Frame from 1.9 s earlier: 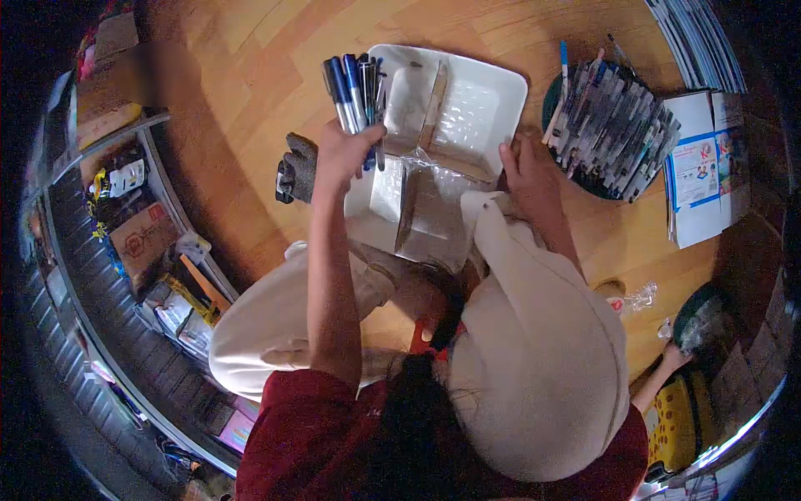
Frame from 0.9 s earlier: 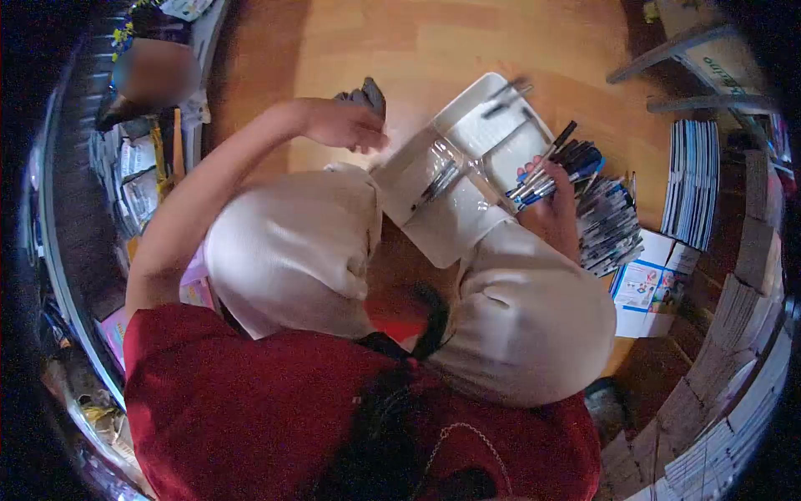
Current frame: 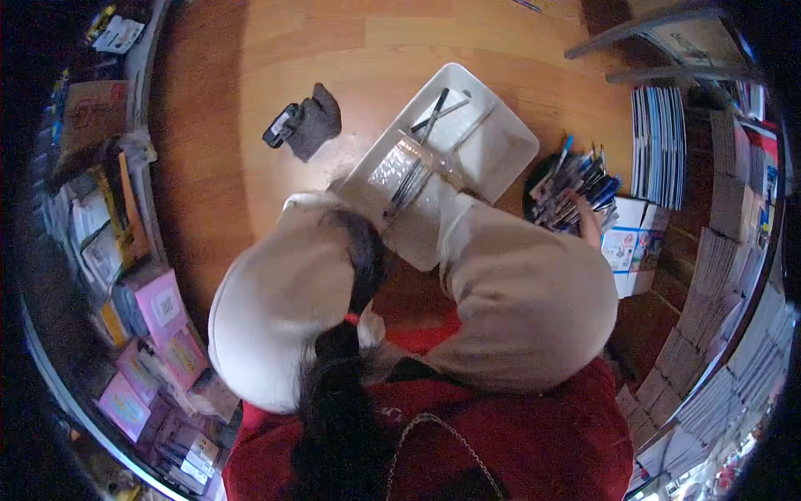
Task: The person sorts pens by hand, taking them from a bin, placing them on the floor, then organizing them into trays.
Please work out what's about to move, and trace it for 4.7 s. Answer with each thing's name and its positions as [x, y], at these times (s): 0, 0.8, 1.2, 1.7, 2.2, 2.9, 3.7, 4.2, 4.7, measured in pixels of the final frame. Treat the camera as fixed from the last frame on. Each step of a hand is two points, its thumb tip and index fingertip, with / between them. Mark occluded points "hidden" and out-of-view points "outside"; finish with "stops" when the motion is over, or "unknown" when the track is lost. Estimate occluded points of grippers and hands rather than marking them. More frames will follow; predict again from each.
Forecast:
bunch of blue and black pens: [588, 200] [601, 275] [567, 260] hidden hidden hidden hidden hidden hidden
pair of black and clear pens: [438, 114] [438, 114] [438, 114] [438, 114] [438, 114] [448, 93] [506, 11] [526, 44] [652, 436]
small bunch of grey pens: [407, 185] [407, 185] [407, 185] [407, 185] [415, 169] [384, 145] [333, 122] [266, 110] outside
slim clear pen with dark tip: [527, 5] [527, 5] [527, 5] [527, 5] [527, 5] [527, 5] [498, 6] [518, 27] [680, 356]
left hand: [302, 298]/[304, 300] [301, 312]/[305, 311] [300, 311]/[304, 309] [257, 241]/[265, 235] [403, 183]/[402, 177] [385, 158]/[390, 154] [335, 135]/[341, 131] [273, 114]/[278, 108] outside
right hand: [580, 195]/[576, 189] [593, 250]/[587, 250] [556, 248]/[557, 247] [587, 260]/[597, 259] [470, 134]/[461, 123] [463, 103]/[453, 93] [502, 17]/[515, 8] [529, 49]/[537, 45] [640, 456]/[616, 420]

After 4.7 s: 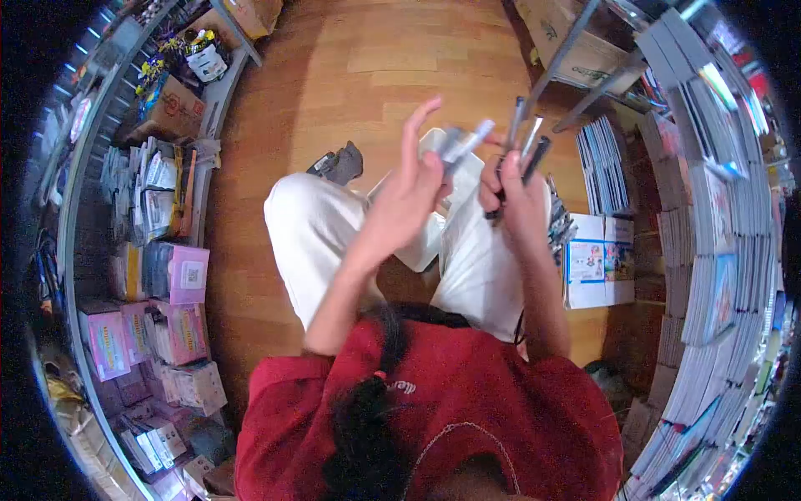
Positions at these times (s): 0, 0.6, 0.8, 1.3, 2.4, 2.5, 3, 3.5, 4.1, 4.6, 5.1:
white four-compartment tray: [428, 225] [428, 225] [428, 225] [428, 225] [415, 161] [413, 157] [414, 155] [414, 155] [416, 153] [419, 159] [420, 162]
pair of black and clear pens: [531, 160] [572, 283] [575, 299] hidden hidden hidden hidden hidden hidden hidden hidden
small bunch of grey pens: [461, 148] [565, 293] [570, 299] hidden hidden hidden hidden hidden hidden hidden hidden
left hand: [443, 147]/[426, 110] [503, 241]/[521, 212] [386, 194]/[427, 183] [366, 198]/[389, 190] [386, 210]/[363, 208] [384, 197]/[362, 189] [367, 160]/[378, 148] [323, 175]/[326, 171] [358, 193]/[357, 193] [353, 189]/[359, 185] [357, 186]/[361, 182]
right hand: [511, 149]/[485, 146] [590, 261]/[579, 265] [587, 285]/[576, 289] [551, 281]/[547, 282] [530, 315]/[529, 312] [533, 315]/[529, 313] [528, 298]/[524, 296] [506, 250]/[505, 249] [471, 185]/[471, 185] [543, 188]/[549, 194] [537, 179]/[546, 183]

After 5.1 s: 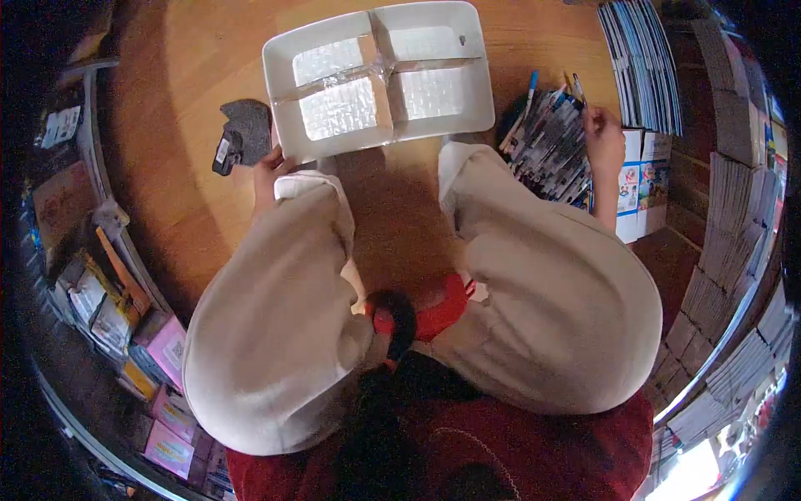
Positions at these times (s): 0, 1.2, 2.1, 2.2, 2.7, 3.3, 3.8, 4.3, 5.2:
green perforated basket: [546, 144] [546, 144] [553, 137] [555, 138] [563, 140] [563, 144] [584, 157] [599, 158] [612, 164]
large pile of assorted pens: [551, 143] [551, 143] [564, 131] [564, 133] [573, 144] [575, 143] [585, 150] [590, 155] [582, 158]
left hand: [294, 160]/[298, 148] [561, 139]/[521, 106] [574, 157]/[543, 109] [573, 159]/[542, 111] [565, 142]/[549, 110] [553, 142]/[552, 114] [585, 156]/[572, 113] [582, 155]/[569, 115] [560, 140]/[550, 106]
right hand: [584, 110]/[594, 113] [587, 176]/[593, 179] [573, 151]/[592, 151] [575, 153]/[596, 151] [606, 185]/[603, 189] [584, 186]/[589, 179] [599, 205]/[604, 197] [615, 209]/[618, 202] [626, 213]/[634, 200]

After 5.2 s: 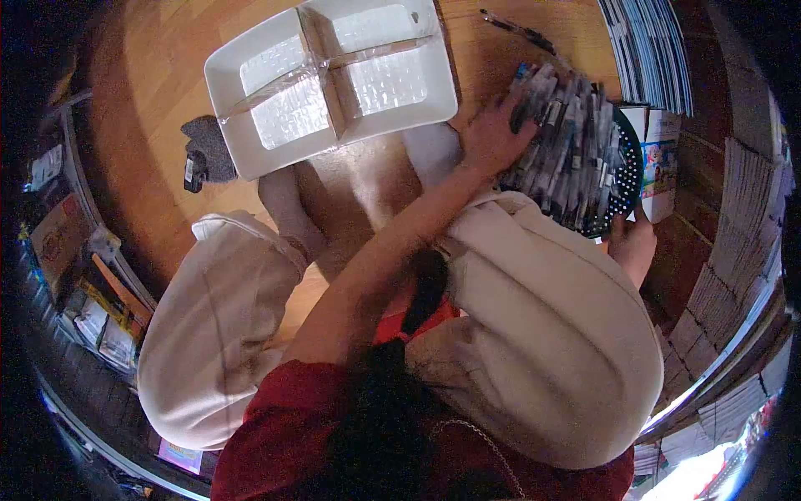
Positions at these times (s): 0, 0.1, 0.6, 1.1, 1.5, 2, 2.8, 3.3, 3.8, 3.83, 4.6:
green perforated basket: [584, 168] [584, 165] [584, 159] [585, 147] [593, 149] [596, 153] [595, 146] [657, 148] [648, 141] [649, 142] [637, 149]
large pile of assorted pens: [561, 148] [559, 144] [540, 126] [530, 110] [522, 106] [527, 105] [539, 97] stops
left hand: [532, 127]/[517, 85] [523, 125]/[508, 85] [494, 109]/[477, 77] [492, 98]/[463, 69] [509, 107]/[460, 70] [505, 116]/[475, 76] [524, 137]/[491, 75] [535, 128]/[498, 69] [568, 189]/[558, 172] [565, 186]/[556, 170] [604, 195]/[613, 178]
right hand: [619, 216]/[631, 198] [622, 215]/[635, 195] [623, 197]/[639, 183] [614, 168]/[647, 148] [599, 183]/[636, 157] [580, 188]/[621, 163] [573, 215]/[599, 197] [638, 201]/[682, 202] [643, 195]/[683, 202] [644, 196]/[683, 203] [669, 218]/[682, 200]

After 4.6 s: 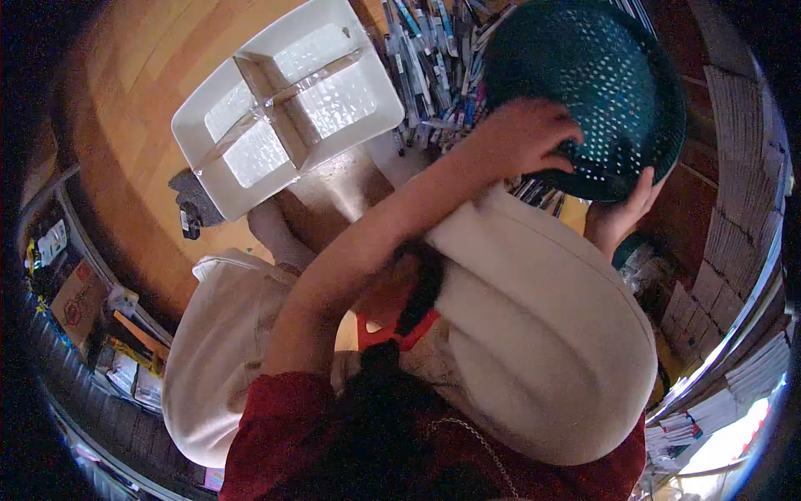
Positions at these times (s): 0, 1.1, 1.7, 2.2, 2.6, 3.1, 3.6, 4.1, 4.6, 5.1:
white four-compartment tray: [280, 110] [280, 110] [280, 110] [280, 110] [280, 110] [280, 110] [280, 110] [280, 110] [282, 123] [266, 133]
green perforated basket: [583, 98] [565, 95] [582, 95] [586, 84] [652, 219] [623, 227] stops
left hand: [569, 160]/[574, 138] [593, 172]/[602, 144] [589, 186]/[590, 179] [584, 167]/[586, 161] [386, 112]/[397, 113] [345, 131]/[357, 132] [300, 144]/[314, 141] [213, 193]/[183, 199] [220, 221]/[216, 216] [215, 231]/[213, 226]
right hand: [649, 168]/[664, 144] [636, 165]/[654, 148] [615, 165]/[658, 160] [620, 155]/[660, 156] [651, 268]/[640, 258] [528, 197]/[548, 184] [472, 169]/[511, 155] [482, 172]/[523, 161] [489, 163]/[533, 157] [466, 135]/[503, 113]

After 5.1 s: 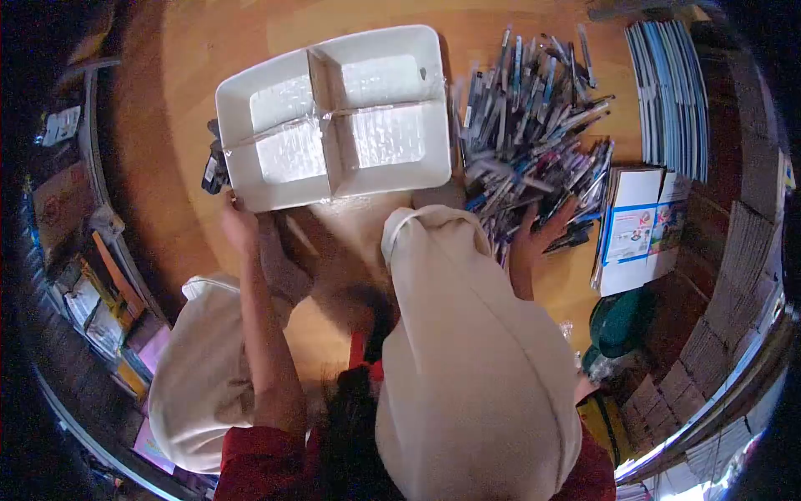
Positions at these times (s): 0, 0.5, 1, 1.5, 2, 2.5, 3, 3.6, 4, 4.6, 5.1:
blue patterned pen: hidden hidden hidden [571, 125] [429, 152] [410, 112] stops
clear pen with black grip: hidden hidden hidden hidden [489, 85] [489, 85] [485, 89] [441, 87] hidden hidden hidden
black-capped clear pen: hidden hidden hidden hidden hidden hidden [498, 72] [482, 85] [471, 87] stops
left hand: [239, 195]/[237, 189] [241, 196]/[235, 191] [237, 172]/[226, 157] [266, 110]/[265, 94] [396, 170]/[400, 150] [364, 135]/[374, 110] [389, 147]/[395, 125] [459, 86]/[435, 86] [447, 77]/[433, 84] [458, 98]/[461, 89] [455, 118]/[452, 114]
right hand: [536, 204]/[572, 197] [523, 142]/[549, 119] [520, 147]/[542, 122] [554, 126]/[562, 117] [422, 161]/[419, 150] [501, 118]/[497, 111] [509, 105]/[515, 94] [465, 116]/[476, 117] [443, 116]/[465, 112] [447, 111]/[461, 109] [502, 119]/[493, 125]

